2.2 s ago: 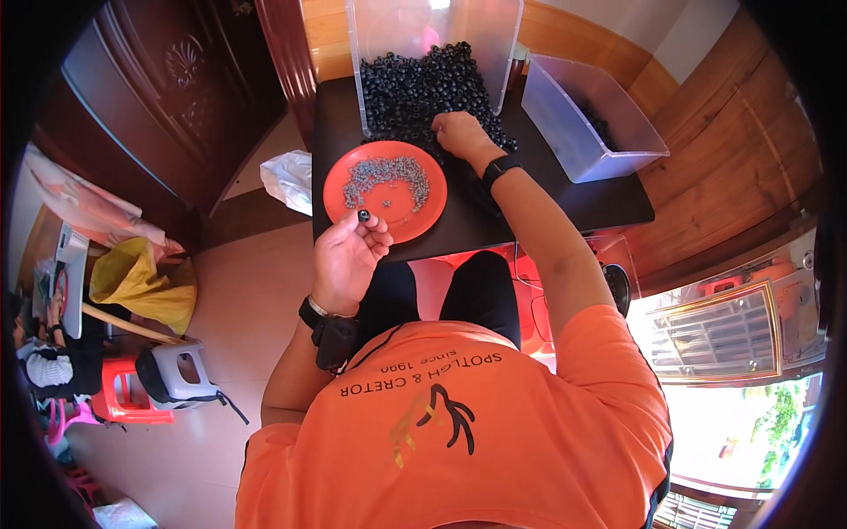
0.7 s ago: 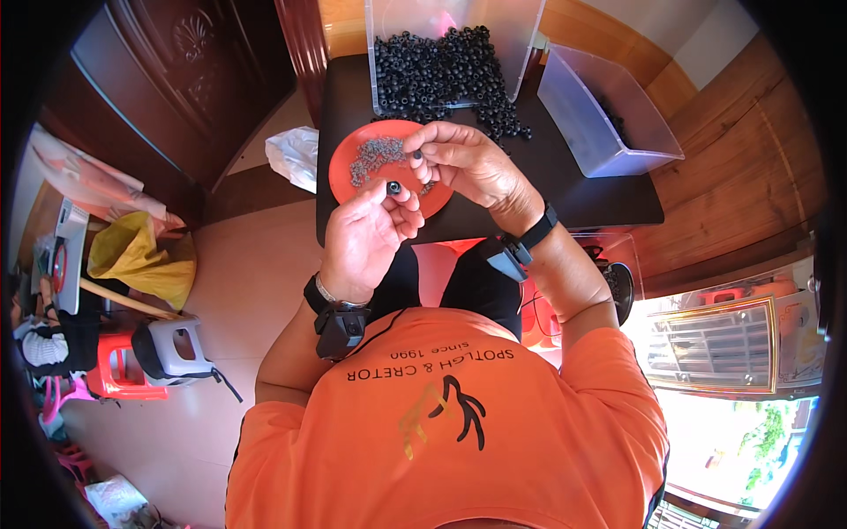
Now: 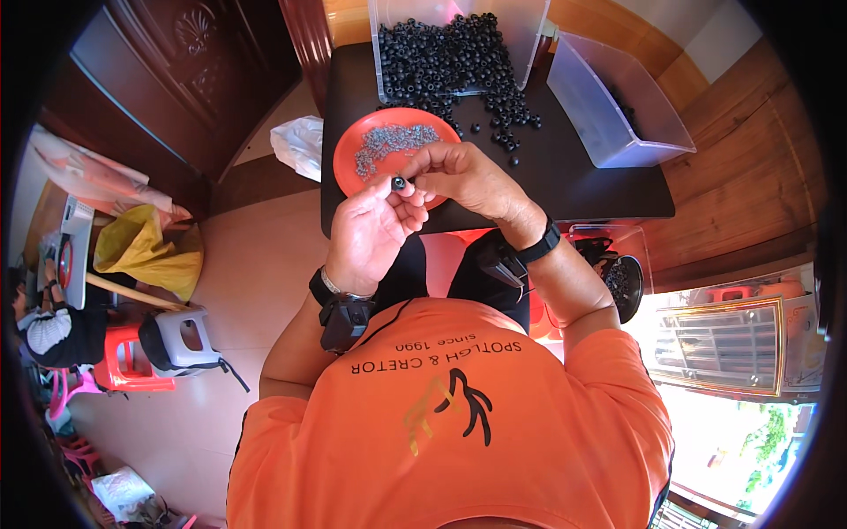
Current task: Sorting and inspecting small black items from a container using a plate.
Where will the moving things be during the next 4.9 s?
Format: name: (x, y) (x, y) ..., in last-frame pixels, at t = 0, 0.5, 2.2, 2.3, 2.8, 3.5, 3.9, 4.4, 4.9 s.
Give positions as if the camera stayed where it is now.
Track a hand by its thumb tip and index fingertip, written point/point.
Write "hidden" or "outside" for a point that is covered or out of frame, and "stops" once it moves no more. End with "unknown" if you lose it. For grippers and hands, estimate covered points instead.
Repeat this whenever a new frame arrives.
black hollow plastic bead: (398, 183) (396, 182) (399, 188) (399, 188) (401, 187) (404, 196) (410, 192) (465, 145) hidden
left hand: (379, 174)/(404, 191) (376, 173)/(398, 188) (383, 182)/(406, 193) (382, 182)/(406, 191) (386, 180)/(406, 176) (387, 191)/(402, 187) (396, 186)/(419, 181) (398, 180)/(424, 186) (373, 183)/(394, 195)
right hand: (417, 185)/(405, 180) (411, 172)/(406, 166) (410, 193)/(408, 179) (409, 196)/(406, 178) (411, 201)/(408, 176) (415, 205)/(414, 182) (418, 204)/(416, 181) (471, 157)/(472, 138) (540, 77)/(540, 68)

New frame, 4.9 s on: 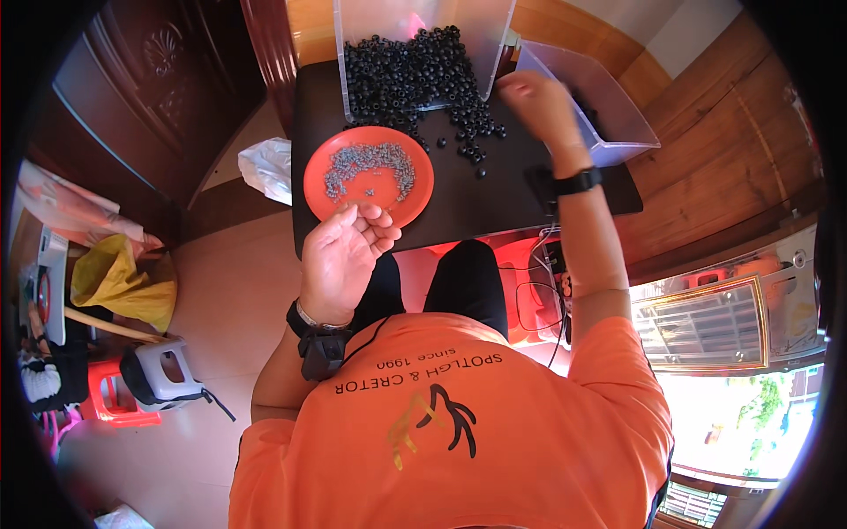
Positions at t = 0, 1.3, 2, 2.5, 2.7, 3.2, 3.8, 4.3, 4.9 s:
black hollow plastic bead: (441, 142) (392, 213) (371, 222) (329, 219) (325, 215) (335, 214) hidden hidden (360, 211)
left hand: (347, 204)/(369, 215) (370, 212)/(392, 200) (354, 221)/(378, 213) (315, 219)/(332, 225) (310, 215)/(326, 220) (319, 215)/(335, 221) (358, 217)/(375, 213) (367, 210)/(384, 209) (345, 210)/(360, 219)
right hand: (507, 89)/(507, 79) (394, 234)/(387, 184) (386, 240)/(374, 205) (377, 188)/(369, 182) (381, 179)/(374, 174) (394, 208)/(390, 204) (377, 216)/(374, 211) (389, 219)/(383, 209) (427, 104)/(426, 97)

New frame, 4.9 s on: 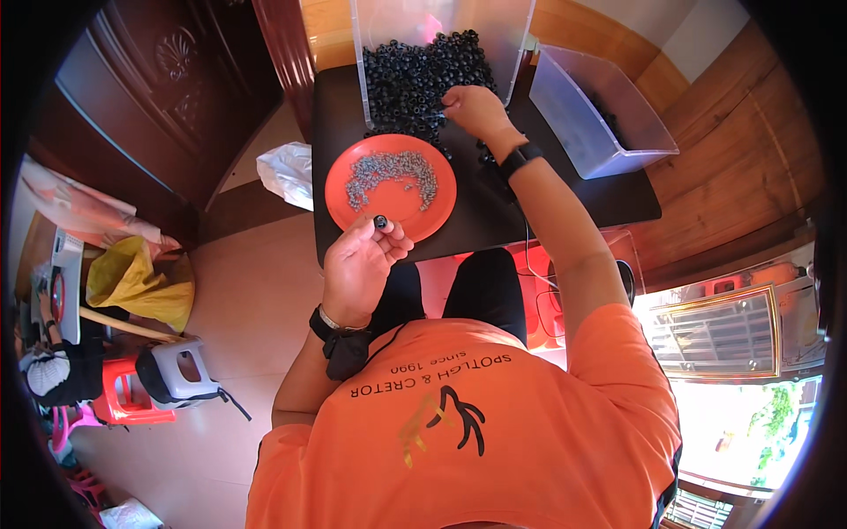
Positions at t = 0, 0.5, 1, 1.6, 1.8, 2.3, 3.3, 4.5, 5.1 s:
black hollow plastic bead: (380, 221) (372, 224) (400, 209) (405, 220) (407, 220) (407, 219) (415, 224) (407, 232) (417, 220)
small black plastic insert: hidden hidden (412, 201) (437, 193) (423, 200) hidden hidden hidden hidden
left hand: (365, 221)/(380, 230) (357, 222)/(371, 234) (381, 206)/(404, 214) (390, 216)/(408, 226) (391, 217)/(407, 227) (388, 218)/(414, 217) (399, 220)/(413, 224) (390, 224)/(407, 229) (401, 216)/(428, 205)
right hand: (444, 110)/(443, 102) (443, 114)/(440, 109) (423, 200)/(413, 190) (443, 194)/(427, 190) (433, 199)/(421, 196) (418, 220)/(409, 210) (417, 237)/(422, 216) (403, 241)/(411, 227) (419, 231)/(421, 212)

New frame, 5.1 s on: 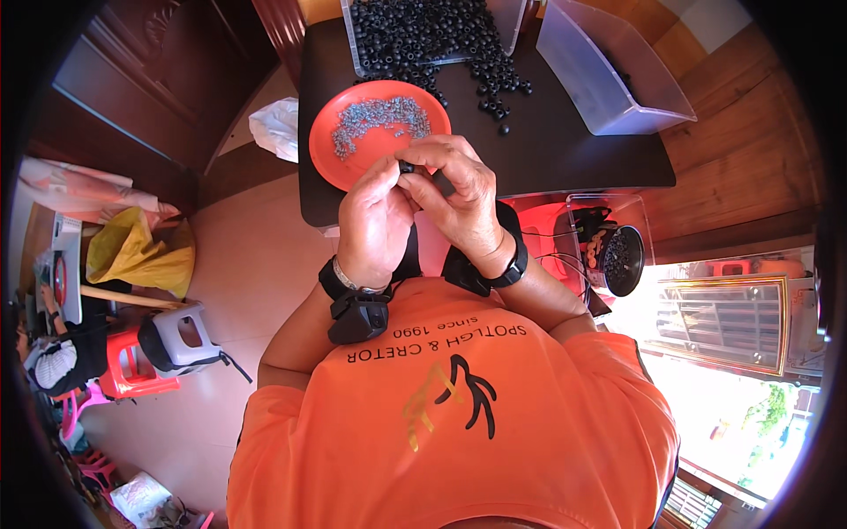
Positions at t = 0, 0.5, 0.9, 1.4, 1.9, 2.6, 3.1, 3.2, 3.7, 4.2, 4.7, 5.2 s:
black hollow plastic bead: (405, 167) (405, 165) (407, 170) (424, 167) (440, 165) hidden hidden hidden hidden hidden hidden hidden
black hollow plastic bead: (504, 130) (504, 130) (504, 130) (504, 130) (503, 128) (503, 126) (432, 158) (420, 165) (404, 174) (397, 190) (381, 193) (359, 193)
left hand: (387, 162)/(417, 150) (386, 160)/(405, 163) (389, 165)/(403, 171) (386, 172)/(398, 181) (419, 165)/(442, 164) (382, 170)/(403, 178) (394, 169)/(418, 174) (390, 168)/(414, 174) (387, 173)/(409, 176) (379, 186)/(405, 194) (363, 192)/(384, 200) (344, 190)/(361, 199)
right hand: (408, 179)/(407, 157) (407, 181)/(408, 152) (411, 182)/(411, 154) (408, 187)/(409, 163) (447, 179)/(444, 154) (506, 132)/(510, 122) (442, 166)/(430, 148) (431, 171)/(418, 155) (412, 179)/(404, 166) (407, 187)/(393, 185) (419, 140)/(409, 131) (394, 127)/(390, 124)

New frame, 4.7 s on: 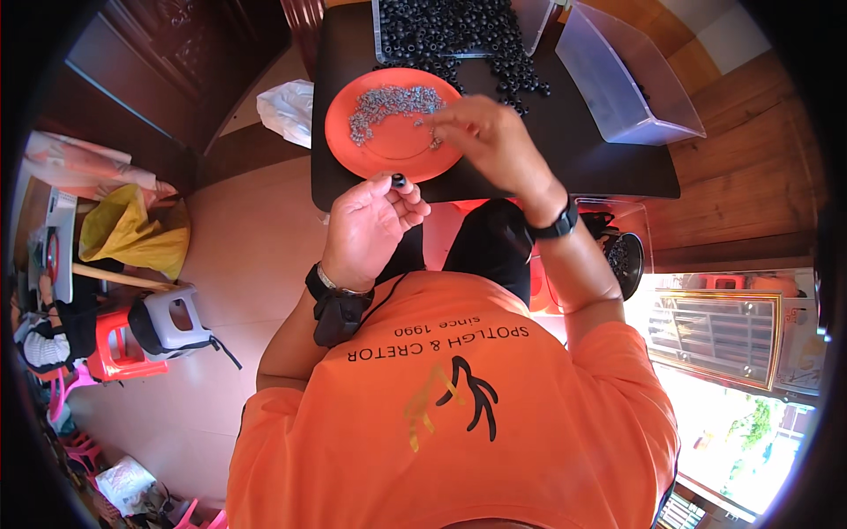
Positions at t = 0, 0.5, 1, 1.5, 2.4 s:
black hollow plastic bead: (398, 181) (376, 179) (397, 166) (408, 168) (428, 172)
tiny metal spring: hidden hidden (397, 142) (423, 168) hidden
left hand: (380, 178)/(401, 189) (360, 176)/(378, 186) (379, 163)/(400, 172) (412, 169)/(435, 164) (412, 169)/(430, 176)
right hand: (441, 131)/(431, 121) (411, 116)/(407, 113) (407, 143)/(398, 136) (431, 174)/(428, 163) (475, 140)/(469, 133)

